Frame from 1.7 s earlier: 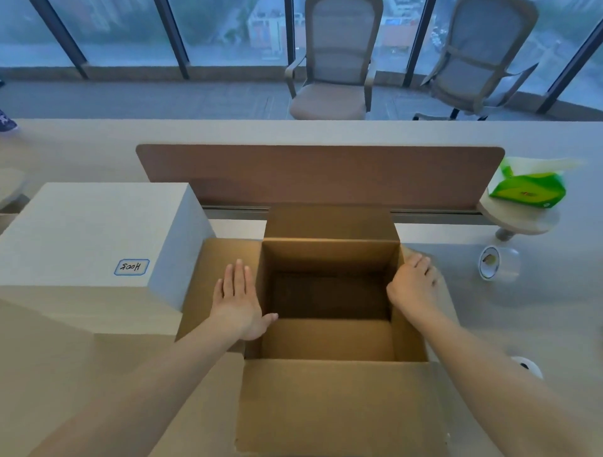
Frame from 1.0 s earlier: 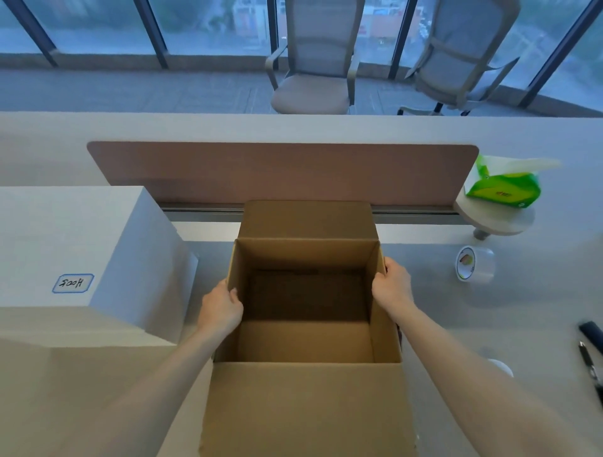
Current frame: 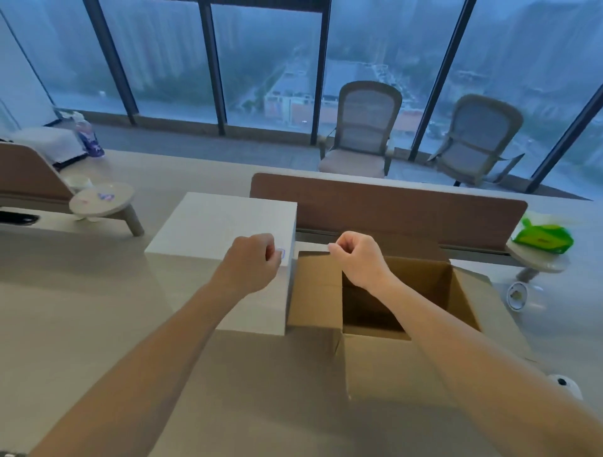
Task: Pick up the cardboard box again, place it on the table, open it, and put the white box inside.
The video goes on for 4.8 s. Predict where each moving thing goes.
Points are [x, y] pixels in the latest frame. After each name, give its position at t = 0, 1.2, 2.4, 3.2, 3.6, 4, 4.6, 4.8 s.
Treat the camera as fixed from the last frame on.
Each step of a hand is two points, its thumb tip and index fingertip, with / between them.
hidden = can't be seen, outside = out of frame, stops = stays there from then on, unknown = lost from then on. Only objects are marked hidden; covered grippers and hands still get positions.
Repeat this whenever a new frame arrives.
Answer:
white box with label: [224, 240] [201, 250] [200, 244] [208, 220] [356, 230] [454, 266] [431, 283] [428, 282]
left hand: [275, 249]/[267, 263] [190, 205]/[172, 208] [163, 213]/[138, 223] [177, 211]/[182, 206] [310, 219]/[311, 213] [393, 256]/[385, 255] [376, 285]/[354, 279] [375, 289]/[350, 272]
right hand: [329, 243]/[334, 254] [241, 256]/[238, 217] [272, 240]/[287, 216] [272, 203]/[281, 206] [408, 205]/[416, 209] [471, 239]/[466, 245] [449, 277]/[453, 276] [440, 287]/[455, 273]

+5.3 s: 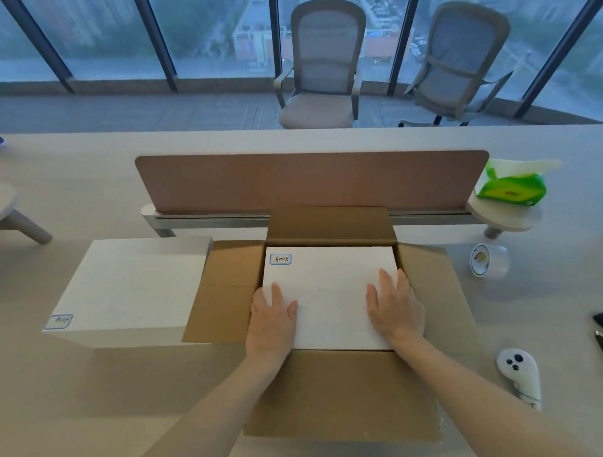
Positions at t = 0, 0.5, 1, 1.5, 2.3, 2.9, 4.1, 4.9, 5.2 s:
brown cardboard box: [332, 318] [332, 318] [336, 315] [335, 316] [329, 309] [333, 299] [338, 299] [338, 308] [337, 308]
left hand: [292, 298]/[271, 279] [274, 266]/[243, 263] [226, 251]/[202, 258] [271, 251]/[283, 274] [255, 351]/[275, 335] [267, 290]/[250, 267] [262, 275]/[270, 280] [267, 281]/[261, 274] [273, 282]/[266, 266]
right hand: [372, 286]/[382, 273] [374, 262]/[384, 267] [435, 256]/[451, 273] [400, 233]/[391, 258] [408, 274]/[400, 294] [394, 287]/[399, 284] [413, 195]/[396, 222] [403, 289]/[413, 301] [401, 288]/[410, 305]

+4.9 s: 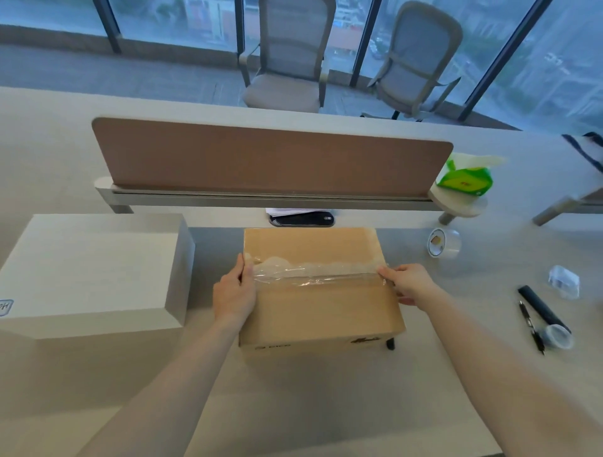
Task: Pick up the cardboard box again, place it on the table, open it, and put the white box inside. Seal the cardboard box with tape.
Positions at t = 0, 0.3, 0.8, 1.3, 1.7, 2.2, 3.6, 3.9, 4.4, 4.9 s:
roll of clear tape: [444, 243] [444, 243] [444, 243] [444, 243] [445, 244] [448, 245] [342, 277] [338, 278] [305, 268] [295, 271]
left hand: [248, 260]/[240, 253] [254, 261]/[244, 246] [374, 217]/[381, 223] [408, 236]/[400, 254] [409, 237]/[397, 260] [410, 238]/[397, 263] [264, 255]/[276, 257] [256, 253]/[271, 258] [213, 250]/[235, 268] [215, 268]/[232, 285]
right hand: [377, 267]/[385, 278] [375, 266]/[382, 282] [380, 269]/[378, 289] [454, 213]/[459, 217] [455, 215]/[458, 217] [465, 215]/[466, 215] [285, 262]/[286, 265] [281, 264]/[264, 227] [312, 278]/[286, 247] [301, 264]/[268, 249]

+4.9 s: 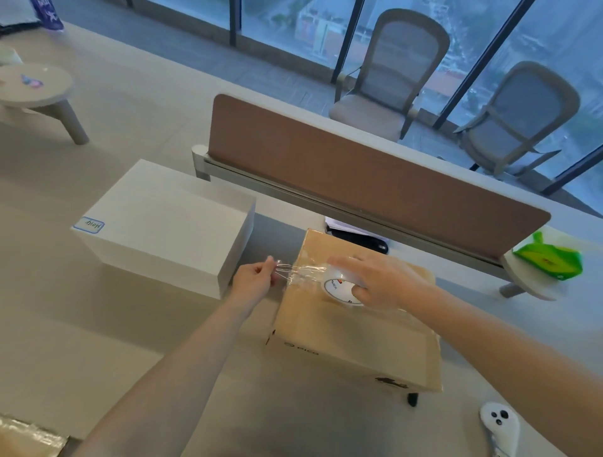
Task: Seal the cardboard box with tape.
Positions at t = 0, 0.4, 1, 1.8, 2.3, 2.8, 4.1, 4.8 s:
brown cardboard box: [358, 311] [358, 311] [355, 312] [362, 314] [373, 310] stops
roll of clear tape: [346, 286] [345, 287] [343, 286] [392, 295] [401, 298] [423, 307] [468, 340] [465, 340]
left hand: [271, 256]/[281, 278] [285, 271]/[294, 285] [322, 298]/[295, 260] [336, 289]/[303, 234] [345, 280]/[319, 248] [349, 282]/[333, 254] [343, 280]/[342, 259] [363, 301]/[348, 263]
right hand: [356, 281]/[329, 256] [352, 281]/[327, 255] [351, 279]/[324, 257] [393, 298]/[389, 247] [406, 305]/[406, 274] [427, 318]/[424, 280] [483, 350]/[474, 318] [483, 353]/[470, 326]

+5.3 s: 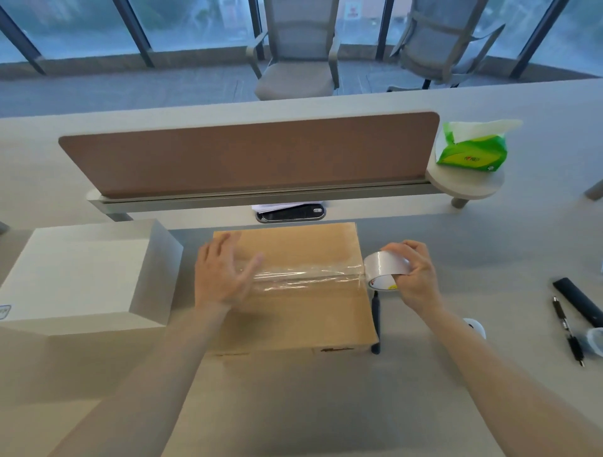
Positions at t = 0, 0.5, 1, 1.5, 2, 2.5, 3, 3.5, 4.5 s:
roll of clear tape: [386, 270] [385, 271] [384, 269] [383, 270] [384, 270] [384, 270] [391, 277] [402, 282] [408, 274]
left hand: [259, 253]/[237, 233] [245, 244]/[230, 230] [295, 239]/[277, 223] [299, 233]/[293, 228] [339, 236]/[322, 224] [351, 233]/[330, 227] [374, 239]/[353, 222] [371, 242]/[355, 222] [415, 281]/[400, 276]
right hand: [391, 277]/[377, 252] [390, 278]/[377, 248] [392, 279]/[378, 250] [391, 279]/[379, 253] [392, 278]/[375, 253] [394, 277]/[377, 252] [405, 278]/[385, 262] [425, 296]/[407, 278] [407, 290]/[416, 268]

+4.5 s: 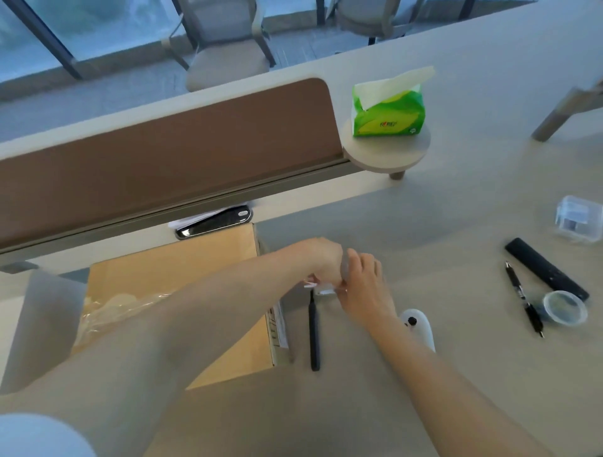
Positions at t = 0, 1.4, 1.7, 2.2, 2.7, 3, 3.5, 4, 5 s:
roll of clear tape: [337, 273] [347, 278] [347, 281] [355, 245] [338, 235] [328, 249] [366, 213] [383, 189] [395, 194]
black pen-shaped cutter: [314, 331] [309, 286] [304, 282] [327, 294] [334, 294] stops
left hand: [342, 282]/[324, 279] [339, 282]/[328, 273] [343, 287]/[328, 274] [355, 251]/[340, 241] [309, 246]/[322, 224] [299, 255]/[310, 230] [348, 192]/[350, 187] [381, 148]/[391, 158] [406, 184]/[396, 151]
right hand: [341, 290]/[350, 262] [334, 317]/[327, 299] [322, 313]/[320, 284] [340, 312]/[337, 312] [340, 253]/[375, 222] [337, 262]/[338, 231] [360, 245]/[378, 218] [362, 205]/[383, 193] [370, 203]/[373, 203]

